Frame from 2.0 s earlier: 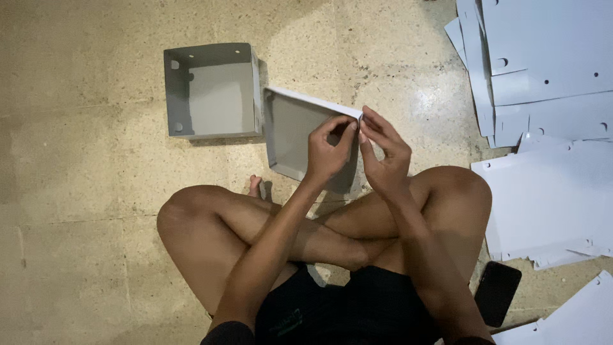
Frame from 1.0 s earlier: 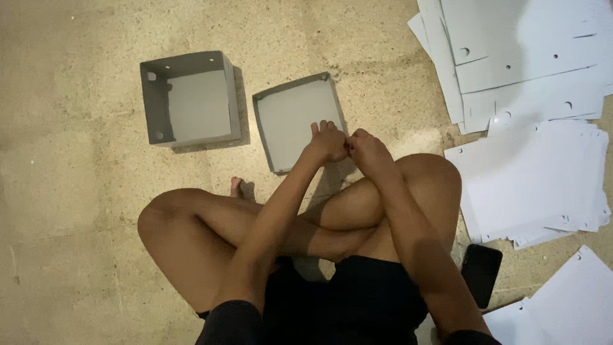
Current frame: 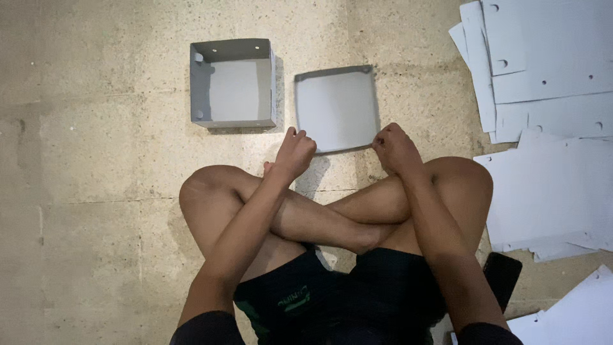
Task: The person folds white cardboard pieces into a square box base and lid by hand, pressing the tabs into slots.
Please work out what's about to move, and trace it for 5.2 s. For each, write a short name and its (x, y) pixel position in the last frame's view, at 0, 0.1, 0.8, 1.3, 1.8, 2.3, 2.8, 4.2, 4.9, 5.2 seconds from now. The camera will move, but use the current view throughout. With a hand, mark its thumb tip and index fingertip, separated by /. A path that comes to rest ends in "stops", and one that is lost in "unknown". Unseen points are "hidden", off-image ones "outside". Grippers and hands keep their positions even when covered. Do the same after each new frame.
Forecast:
shallow cardboard box lid: (336, 109) (339, 108) (342, 105) (342, 104) (345, 103) (335, 98) (333, 105) (338, 107) (337, 103) (351, 109)
left hand: (310, 154)/(308, 154) (307, 153)/(306, 153) (307, 146)/(308, 142) (314, 141)/(306, 132) (314, 132)/(295, 110) (338, 157)/(298, 117) (331, 153)/(294, 118) (316, 146)/(313, 123) (325, 140)/(320, 126) (325, 123)/(321, 109)
right hand: (374, 145)/(377, 142) (376, 144)/(379, 142) (376, 144)/(379, 141) (372, 143)/(382, 138) (376, 156)/(377, 159) (379, 130)/(408, 93) (371, 135)/(382, 119) (363, 138)/(377, 138) (366, 144)/(369, 124) (378, 133)/(397, 112)

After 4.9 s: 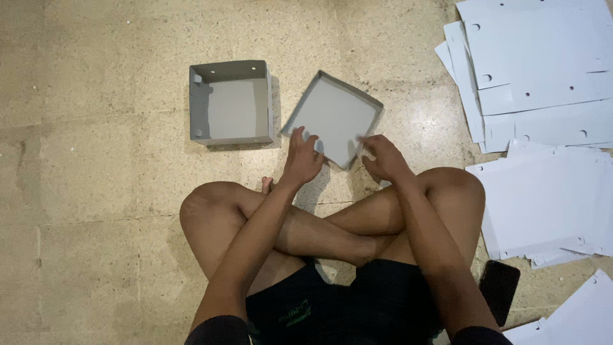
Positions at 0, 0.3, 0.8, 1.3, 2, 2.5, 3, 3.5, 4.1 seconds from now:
deep cardboard box base: (231, 103) (231, 103) (259, 100) (328, 110) (331, 127) (330, 127) (324, 128) (351, 119) (342, 116)
shallow cardboard box lid: (332, 118) (346, 123) (357, 114) (385, 42) (333, 89) (329, 88) (319, 87) (306, 81) (316, 103)
left hand: (322, 153)/(317, 140) (322, 137)/(318, 124) (244, 137)/(218, 112) (301, 139)/(283, 111) (306, 128)/(306, 85) (313, 121)/(311, 96) (305, 116)/(303, 89) (293, 107)/(291, 93) (317, 111)/(315, 97)
right hand: (362, 156)/(364, 137) (373, 145)/(391, 125) (394, 128)/(397, 126) (424, 76)/(421, 54) (363, 101)/(367, 74) (312, 171)/(369, 123) (330, 149)/(379, 124) (383, 102)/(403, 84) (327, 156)/(348, 77)

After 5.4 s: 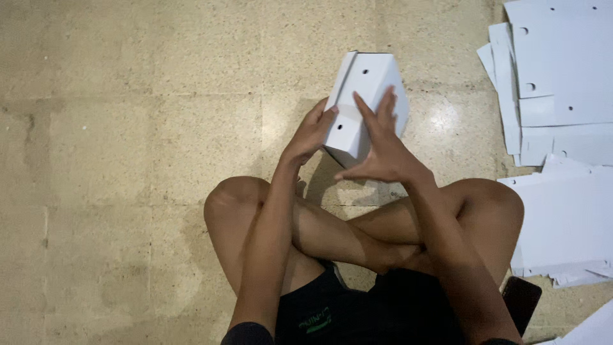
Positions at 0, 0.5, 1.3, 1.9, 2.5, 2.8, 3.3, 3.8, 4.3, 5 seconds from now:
deep cardboard box base: (370, 105) (372, 116) (388, 130) (372, 144) (368, 144) (363, 143) (400, 99) (428, 128) (395, 143) (391, 130)
shallow cardboard box lid: (339, 99) (328, 116) (366, 118) (347, 147) (336, 145) (337, 142) (369, 90) (379, 116) (365, 134) (368, 126)
left hand: (336, 107)/(342, 97) (327, 91)/(326, 68) (364, 133)/(357, 96) (352, 109)/(355, 83) (332, 105)/(343, 94) (338, 111)/(350, 97) (353, 161)/(364, 125) (385, 203)/(398, 157) (385, 145)/(370, 98) (369, 138)/(371, 112)
right hand: (334, 172)/(353, 92) (341, 181)/(345, 150) (393, 136)/(427, 102) (377, 107)/(386, 93) (380, 108)/(382, 101) (364, 113)/(370, 106) (403, 157)/(410, 141) (462, 93)/(467, 75) (417, 126)/(424, 113) (399, 132)/(389, 121)

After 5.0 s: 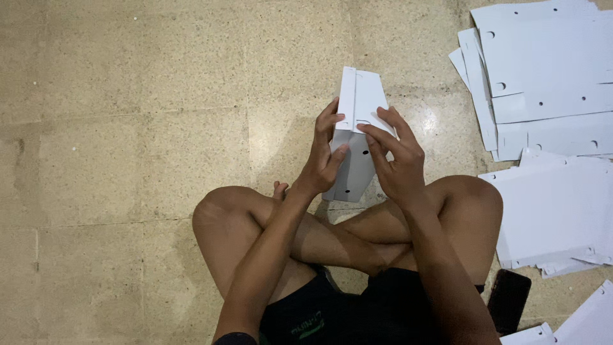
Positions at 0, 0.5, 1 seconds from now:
deep cardboard box base: (365, 134) (359, 155) (351, 150)
shallow cardboard box lid: (342, 131) (340, 120) (351, 120)
left hand: (345, 143)/(344, 119) (360, 148)/(347, 102) (309, 127)/(304, 119)
right hand: (371, 136)/(361, 125) (382, 135)/(396, 115) (383, 144)/(392, 128)

